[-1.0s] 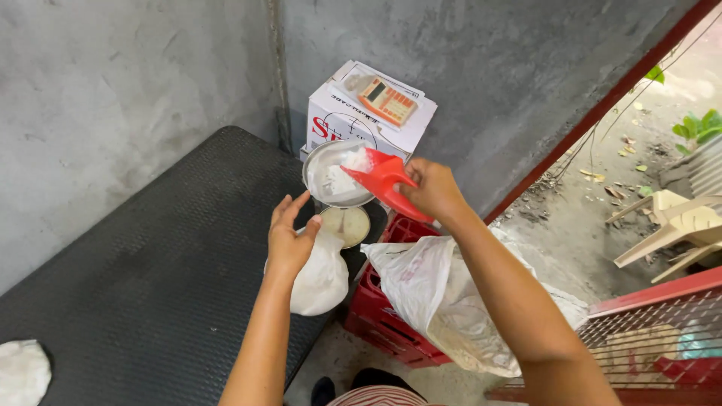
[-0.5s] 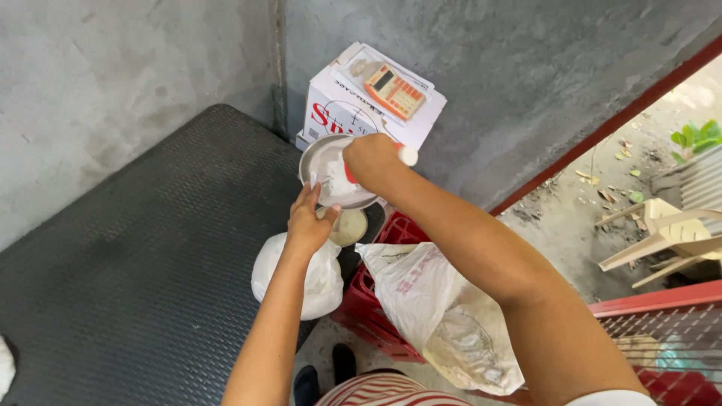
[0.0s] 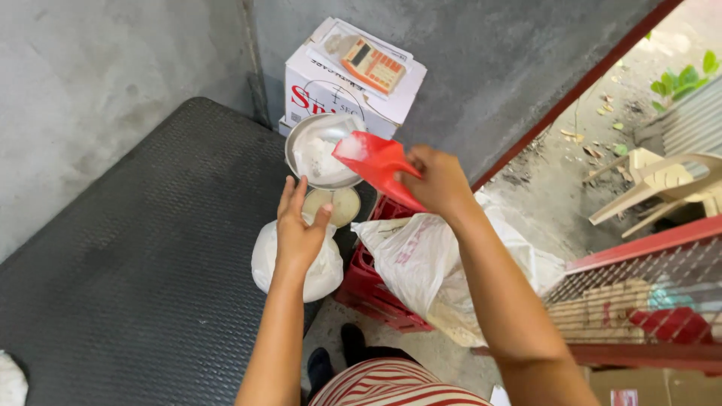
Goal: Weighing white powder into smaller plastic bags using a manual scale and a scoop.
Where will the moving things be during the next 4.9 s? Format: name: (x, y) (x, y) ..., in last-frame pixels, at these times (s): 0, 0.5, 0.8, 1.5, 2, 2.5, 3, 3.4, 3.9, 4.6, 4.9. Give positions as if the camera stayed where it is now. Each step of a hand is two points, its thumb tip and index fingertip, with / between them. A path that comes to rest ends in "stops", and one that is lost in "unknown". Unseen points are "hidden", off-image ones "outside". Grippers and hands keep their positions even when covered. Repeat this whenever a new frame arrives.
red plastic scoop: (381, 166) (527, 251) (555, 330) (455, 280) (448, 276) (459, 265) (458, 258) (448, 261) (493, 310) (492, 320) (440, 273)
large white woven sack: (440, 271) (440, 271) (440, 271) (440, 271) (459, 290) (458, 295) (465, 297) (465, 295) (492, 284) (480, 272) (480, 272)
left hand: (328, 206)/(304, 176) (395, 246)/(378, 208) (466, 259)/(455, 223) (501, 249)/(511, 213) (504, 220)/(517, 222) (506, 217)/(517, 221) (508, 218)/(520, 220) (501, 216)/(513, 218) (507, 249)/(519, 244) (453, 314)/(454, 291) (394, 282)/(390, 258)
right hand: (399, 176)/(413, 164) (546, 273)/(556, 279) (568, 353)/(569, 352) (454, 281)/(451, 278) (439, 276)/(440, 276) (443, 278)/(445, 273) (450, 271)/(450, 265) (452, 273)/(449, 264) (513, 334)/(506, 319) (528, 341)/(517, 332) (471, 288)/(464, 284)

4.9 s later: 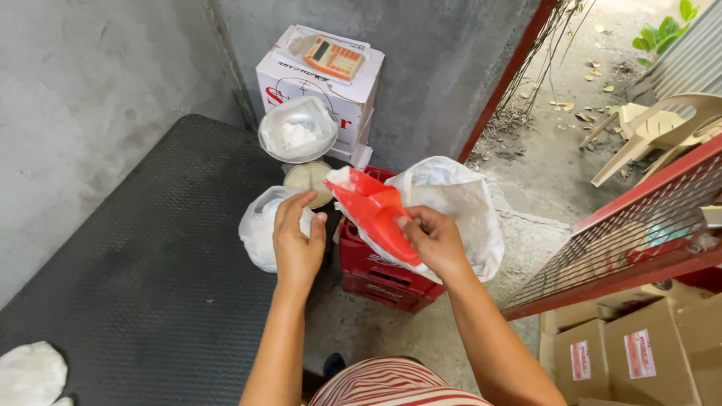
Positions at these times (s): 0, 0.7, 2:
red plastic scoop: (375, 212) (325, 109) (295, 107)
left hand: (320, 213)/(313, 193) (263, 171)/(246, 146) (280, 162)/(259, 141)
right hand: (401, 220)/(397, 219) (340, 105)/(349, 98) (310, 104)/(311, 105)

